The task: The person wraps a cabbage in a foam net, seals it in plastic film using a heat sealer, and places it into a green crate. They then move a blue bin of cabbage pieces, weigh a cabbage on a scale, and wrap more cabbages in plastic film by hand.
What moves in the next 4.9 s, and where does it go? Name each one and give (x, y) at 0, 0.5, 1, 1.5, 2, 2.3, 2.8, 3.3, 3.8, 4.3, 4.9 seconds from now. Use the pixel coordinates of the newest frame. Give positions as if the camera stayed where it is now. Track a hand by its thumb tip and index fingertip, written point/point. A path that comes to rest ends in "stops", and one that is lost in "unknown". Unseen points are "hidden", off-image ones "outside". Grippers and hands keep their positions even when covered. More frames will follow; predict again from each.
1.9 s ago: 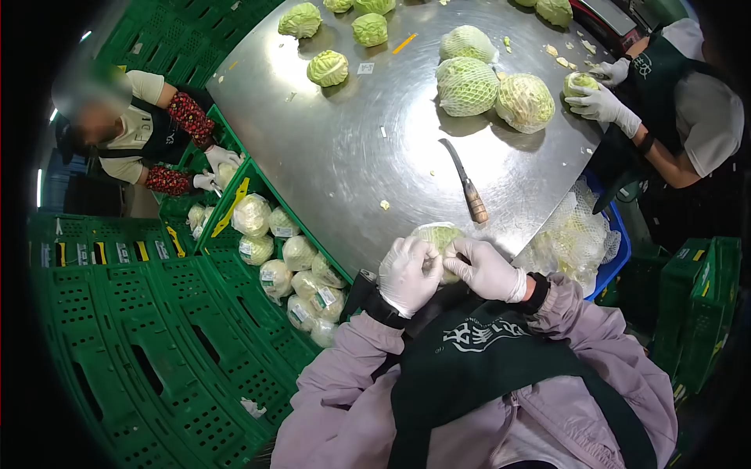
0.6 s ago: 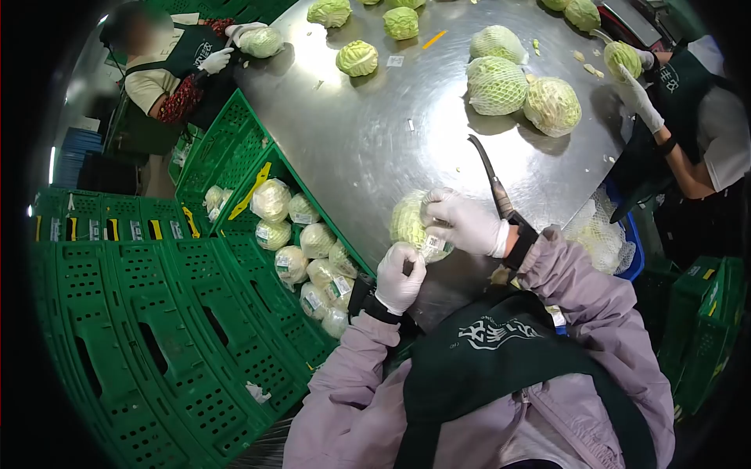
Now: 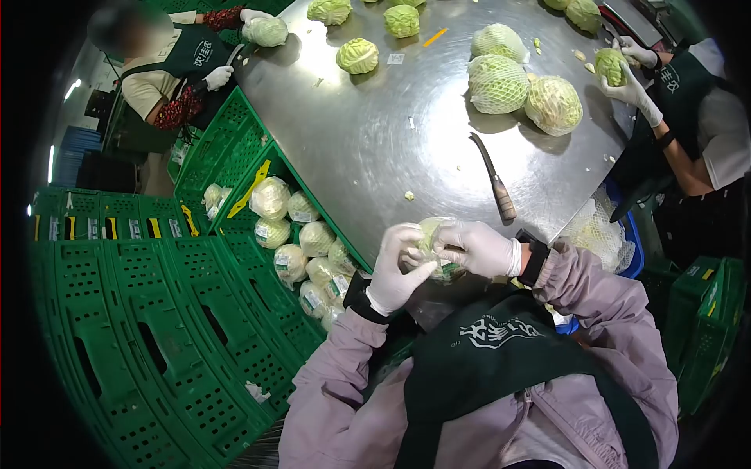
cabbage in white foam net: (434, 246) (465, 266) (483, 280) (499, 280) (490, 324) (505, 321) (507, 282) (484, 300) (550, 165) (528, 95) (531, 88)
clear plastic bag with label: (441, 260) (466, 261) (487, 278) (487, 284) (499, 295) (545, 269) (591, 326) (645, 239) hidden hidden hidden
left hand: (428, 258)/(420, 242) (461, 297)/(459, 284) (477, 316)/(466, 319) (424, 294)/(426, 293) (500, 302)/(518, 277) (497, 305)/(533, 286) (499, 234)/(537, 259) (472, 246)/(515, 260) (516, 149)/(522, 153) (328, 218)/(334, 207) (323, 248)/(339, 239)
right hand: (444, 259)/(441, 249) (471, 284)/(473, 278) (490, 310)/(497, 303) (537, 266)/(543, 282) (512, 304)/(542, 308) (563, 209)/(575, 230) (585, 264)/(598, 296) (632, 277)/(633, 277) (571, 175)/(557, 167) (546, 116)/(555, 99) (562, 159)/(549, 153)

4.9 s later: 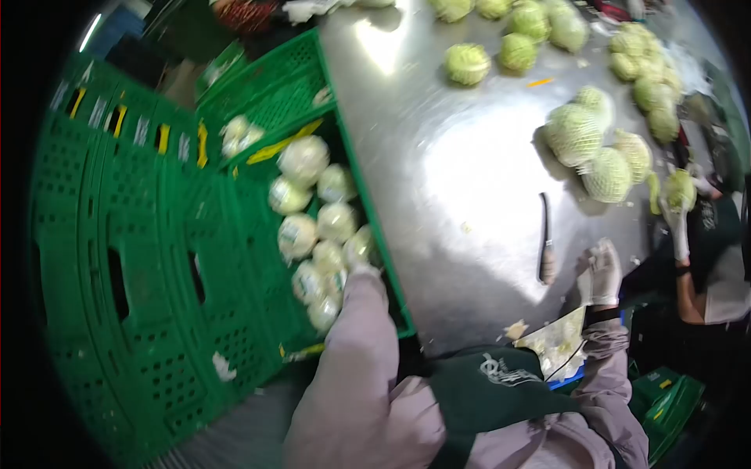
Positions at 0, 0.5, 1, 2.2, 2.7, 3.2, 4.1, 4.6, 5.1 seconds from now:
netted cabbage in clear plastic bag: (361, 247) (385, 248) (505, 313) (508, 315) (490, 310) (546, 332) (522, 342) (524, 333) (463, 223)
left hand: (348, 238)/(365, 233) (361, 273)/(357, 237) (502, 339)/(501, 283) (502, 301)/(503, 303) (432, 294)/(442, 290) (532, 331)/(536, 321) (519, 344)/(524, 319) (516, 286)/(502, 286) (420, 242)/(424, 263)
right hand: (609, 250)/(600, 239) (540, 290)/(531, 277) (519, 342)/(533, 305) (540, 309)/(541, 312) (585, 305)/(584, 318) (607, 318)/(602, 326) (589, 332)/(586, 335) (538, 412)/(540, 408) (572, 378)/(573, 374)

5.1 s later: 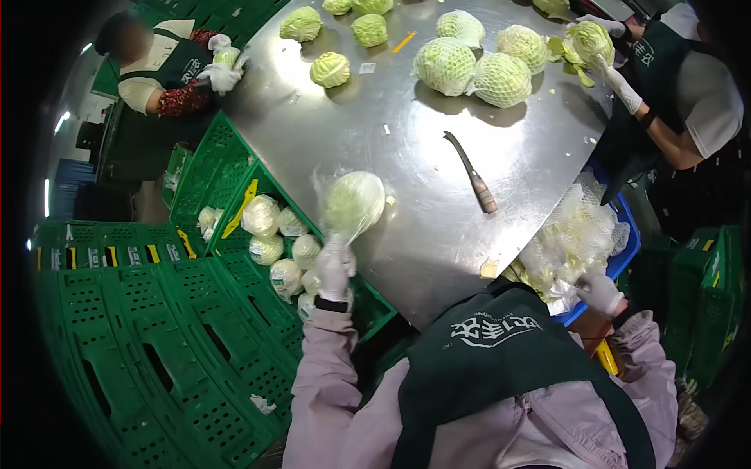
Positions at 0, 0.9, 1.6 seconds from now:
netted cabbage in clear plastic bag: (353, 203) (443, 249) (393, 282)
left hand: (334, 235)/(347, 250) (401, 242)/(419, 240) (354, 278)/(362, 282)
right hand: (578, 291)/(578, 286) (464, 207)/(465, 210) (612, 211)/(615, 217)

